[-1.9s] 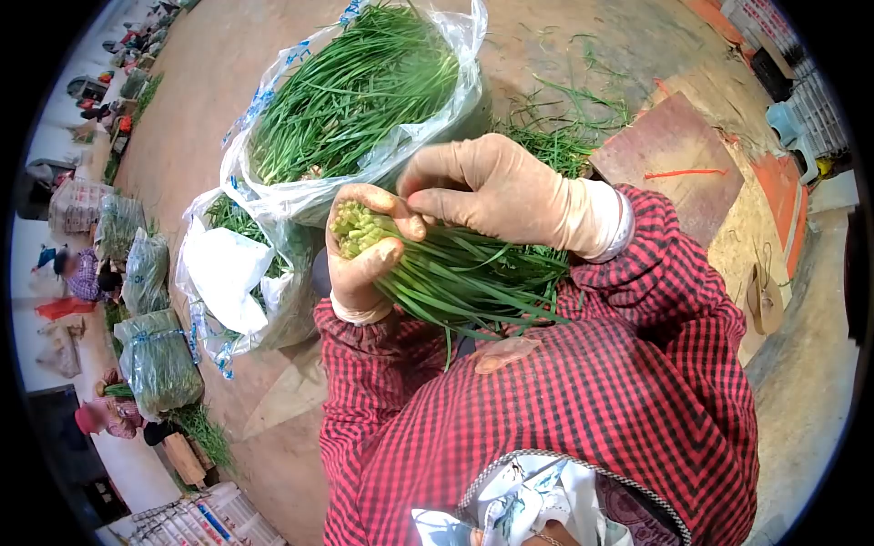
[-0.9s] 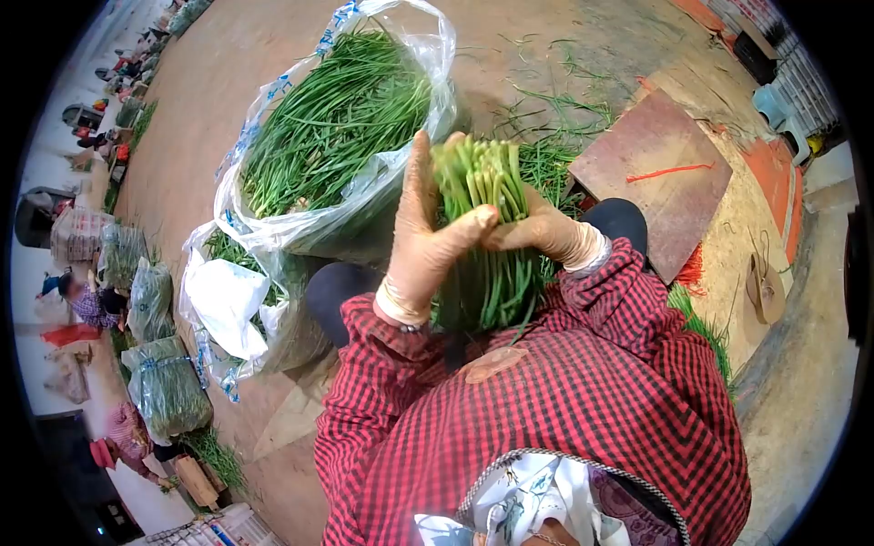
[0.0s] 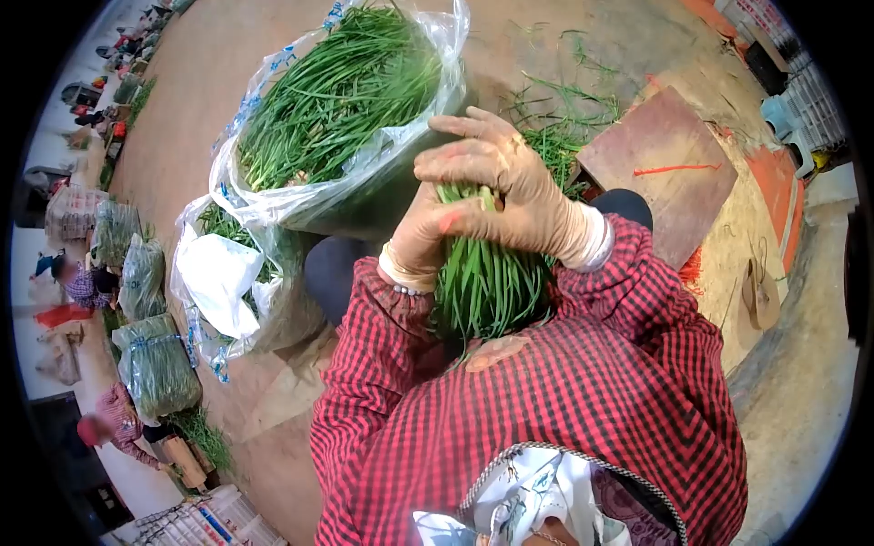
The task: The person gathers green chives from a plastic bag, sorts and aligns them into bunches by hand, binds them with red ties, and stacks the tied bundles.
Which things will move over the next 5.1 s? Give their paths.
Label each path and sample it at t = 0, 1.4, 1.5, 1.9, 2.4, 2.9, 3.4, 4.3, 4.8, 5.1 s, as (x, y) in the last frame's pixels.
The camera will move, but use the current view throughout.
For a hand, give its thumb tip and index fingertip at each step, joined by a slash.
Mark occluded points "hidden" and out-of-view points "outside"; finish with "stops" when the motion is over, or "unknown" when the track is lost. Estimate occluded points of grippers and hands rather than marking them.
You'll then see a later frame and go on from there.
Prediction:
bunch of green chives: (485, 259) (395, 239) (400, 236) (381, 247) (376, 242) (361, 225) (357, 230) (701, 159) (652, 166) (651, 164)
left hand: (477, 189)/(476, 148) (258, 211)/(267, 194) (263, 209)/(272, 192) (268, 205)/(264, 193) (250, 225)/(260, 210) (232, 283)/(244, 254) (238, 233)/(230, 218) (695, 108)/(685, 98) (625, 180)/(624, 177) (592, 110)/(583, 95)
right hand: (446, 229)/(424, 165) (532, 134)/(506, 109) (483, 142)/(462, 126) (400, 242)/(409, 223) (400, 258)/(399, 264) (551, 162)/(548, 148) (392, 299)/(359, 163) (684, 168)/(708, 133) (639, 166)/(660, 135) (637, 171)/(660, 130)

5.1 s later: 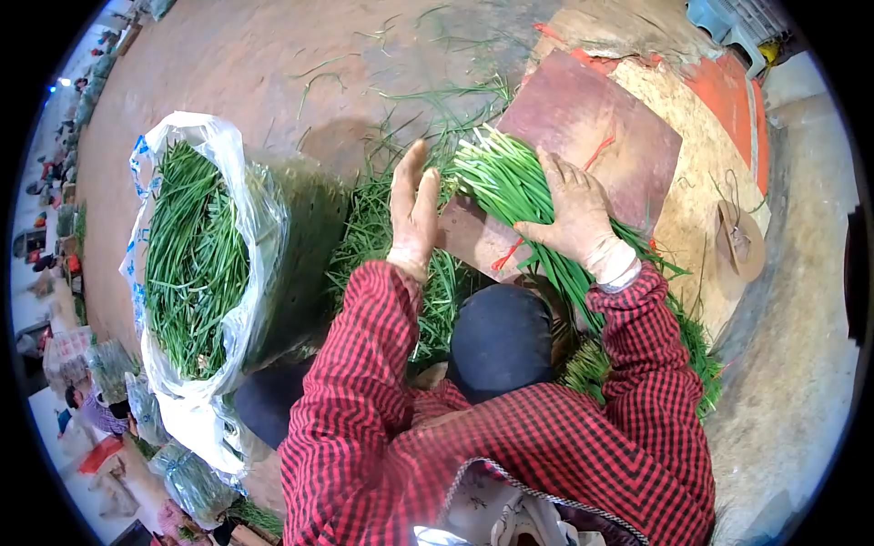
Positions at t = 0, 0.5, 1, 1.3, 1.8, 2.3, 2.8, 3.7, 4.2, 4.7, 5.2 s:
bunch of green chives: (539, 212) (542, 218) (544, 217) (530, 211) (508, 214) stops
bunch of green chives: hidden hidden hidden hidden (207, 254) (251, 234) (206, 241) (224, 246) (186, 233) (145, 259) (154, 266)
large clear plastic bag of chives: (221, 259) (221, 259) (221, 259) (221, 259) (221, 259) (212, 262) (208, 258) (230, 244) stops
left hand: (431, 172)/(419, 145) (484, 175)/(488, 147) (322, 204)/(314, 190) (333, 353)/(333, 347) (217, 281)/(195, 261) (283, 265)/(230, 226) (222, 260)/(211, 238) (193, 198)/(169, 178) (189, 255)/(158, 220) (172, 272)/(149, 253) (170, 267)/(145, 255)
right hand: (524, 224)/(547, 146) (517, 222)/(546, 150) (538, 191)/(552, 154) (544, 187)/(550, 155) (306, 244)/(252, 234) (269, 258)/(266, 256) (231, 283)/(252, 239) (215, 234)/(221, 221) (181, 230)/(187, 207) (149, 327)/(119, 263) (153, 220)/(151, 207)

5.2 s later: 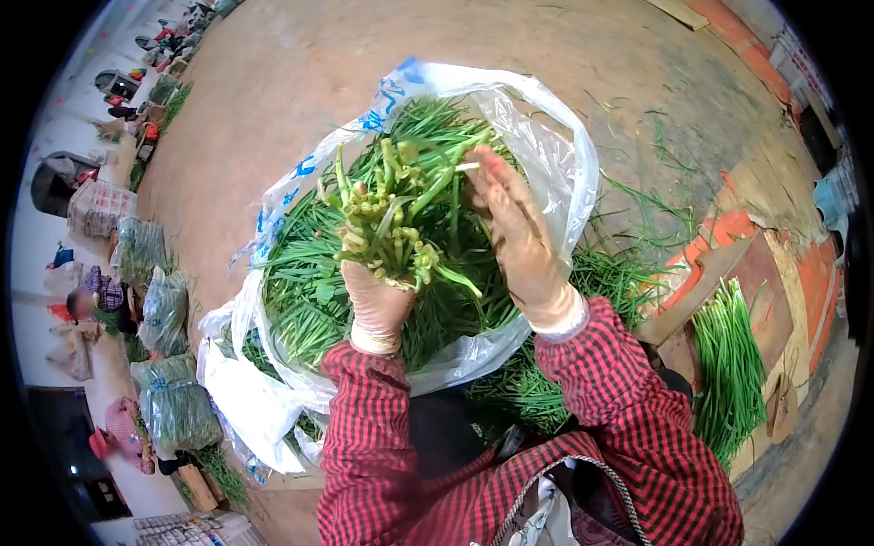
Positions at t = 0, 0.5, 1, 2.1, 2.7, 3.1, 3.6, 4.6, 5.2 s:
bunch of green chives: (399, 229) (421, 230) (335, 261) (191, 483) (606, 450) (584, 422) (571, 399) (601, 378) (588, 379)
left hand: (430, 248)/(387, 204) (443, 253)/(392, 197) (332, 274)/(350, 242) (161, 506)/(138, 468) (563, 435)/(595, 432) (612, 452)/(639, 447) (619, 428)/(648, 419) (632, 461)/(648, 455) (588, 414)/(643, 415)
right hand: (498, 188)/(472, 162) (523, 130)/(495, 131) (333, 201)/(301, 179) (316, 474)/(305, 262) (597, 490)/(624, 410) (584, 447)/(611, 390) (581, 425)/(616, 381) (654, 391)/(651, 357) (643, 400)/(648, 365)

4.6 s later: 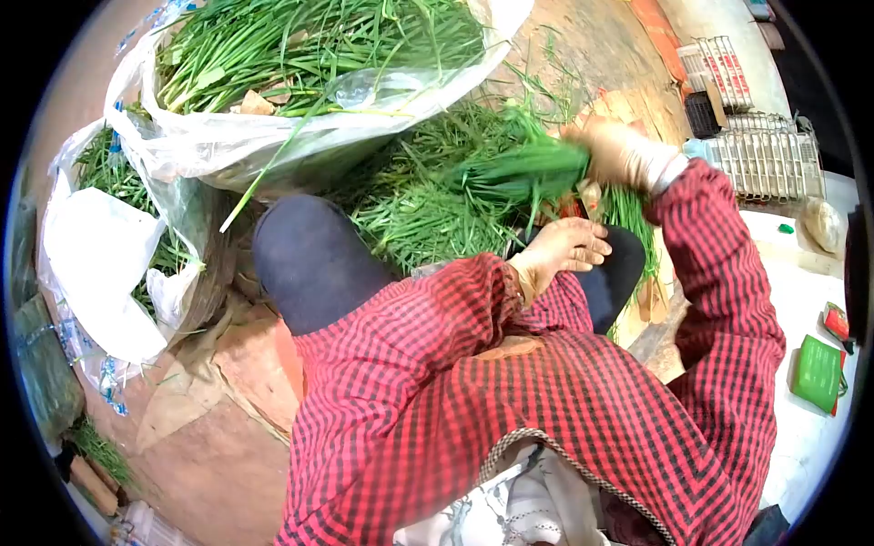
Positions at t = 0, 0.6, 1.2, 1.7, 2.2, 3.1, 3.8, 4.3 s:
bunch of green chives: (526, 171) (523, 158) (539, 206) (553, 239) (457, 295) (439, 283) (491, 295) (470, 284)
left hand: (591, 233)/(600, 234) (551, 164)/(586, 190) (549, 214)/(561, 225) (543, 326)/(540, 274) (445, 409)/(435, 378) (444, 386)/(443, 351) (480, 398)/(473, 365) (474, 389)/(452, 342)
right hand: (591, 170)/(580, 143) (592, 165)/(586, 141) (574, 243)/(546, 244) (618, 164)/(595, 136) (566, 149)/(552, 157) (565, 213)/(569, 155) (603, 174)/(591, 169) (534, 221)/(527, 210)

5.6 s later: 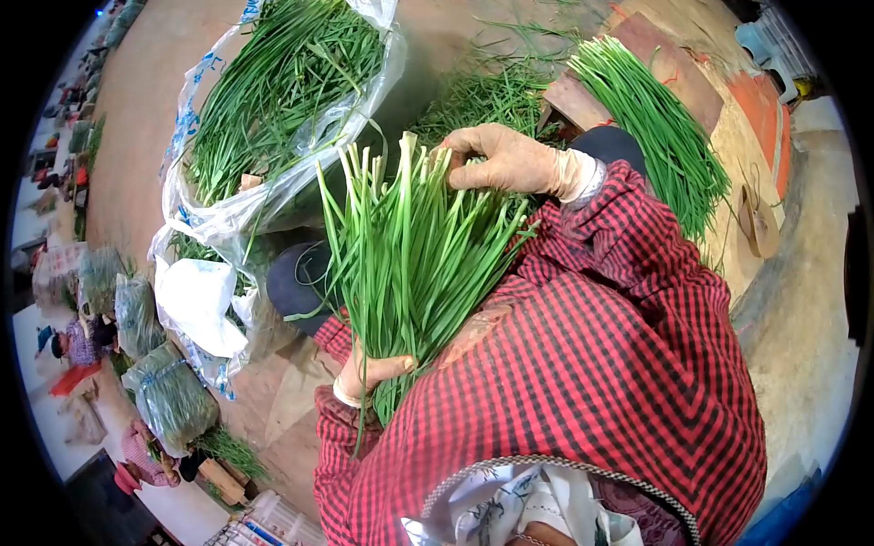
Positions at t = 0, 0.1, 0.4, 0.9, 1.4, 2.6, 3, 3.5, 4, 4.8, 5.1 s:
bunch of green chives: (412, 262) (414, 263) (394, 254) (390, 263) (421, 278) (416, 262) (409, 292) (397, 276) (404, 295) (416, 300) (420, 296)
left hand: (415, 366)/(412, 327) (408, 366)/(408, 334) (397, 354)/(397, 326) (398, 360)/(395, 325) (430, 347)/(430, 292) (390, 356)/(389, 312) (383, 340)/(377, 277) (346, 348)/(353, 284) (351, 339)/(376, 288) (364, 356)/(383, 305) (367, 348)/(389, 303)
right hand: (453, 179)/(450, 171) (474, 136)/(470, 128) (493, 211)/(500, 191) (526, 148)/(530, 130) (394, 285)/(359, 258) (460, 85)/(466, 61) (395, 245)/(398, 231) (495, 156)/(503, 133) (426, 215)/(437, 183) (482, 151)/(486, 141) (447, 219)/(444, 183)

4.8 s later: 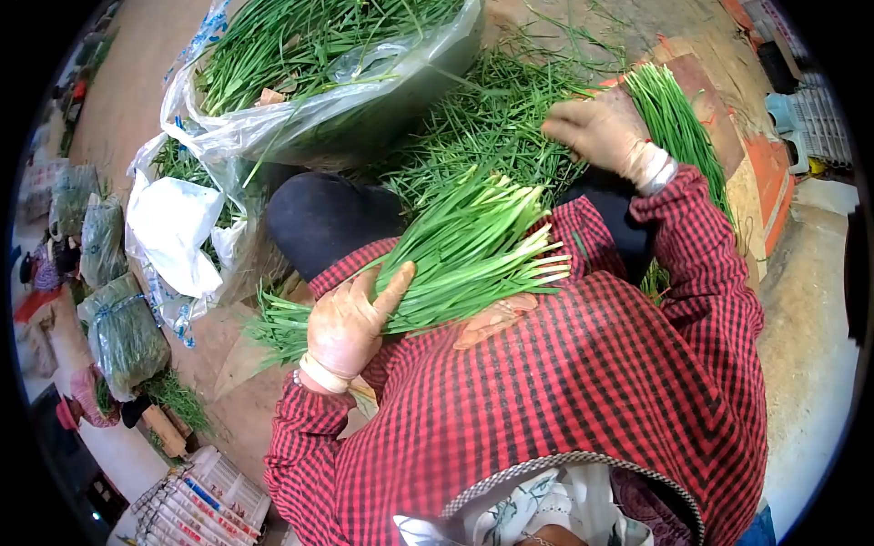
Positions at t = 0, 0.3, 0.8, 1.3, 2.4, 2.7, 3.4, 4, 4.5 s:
bunch of green chives: (444, 266) (451, 262) (444, 258) (455, 238) (458, 215) (467, 234) (457, 214) (431, 184) (422, 189)
left hand: (368, 319)/(410, 264) (375, 310)/(419, 263) (373, 317)/(410, 255) (387, 304)/(394, 240) (407, 303)/(404, 245) (405, 311)/(412, 261) (429, 309)/(431, 265) (417, 297)/(413, 247) (416, 298)/(413, 245)
right hand: (547, 130)/(548, 123) (500, 186)/(493, 151) (556, 141)/(555, 129) (601, 88)/(599, 104) (689, 43)/(646, 17) (537, 151)/(520, 133) (575, 129)/(561, 54) (622, 76)/(610, 86) (551, 161)/(536, 113)

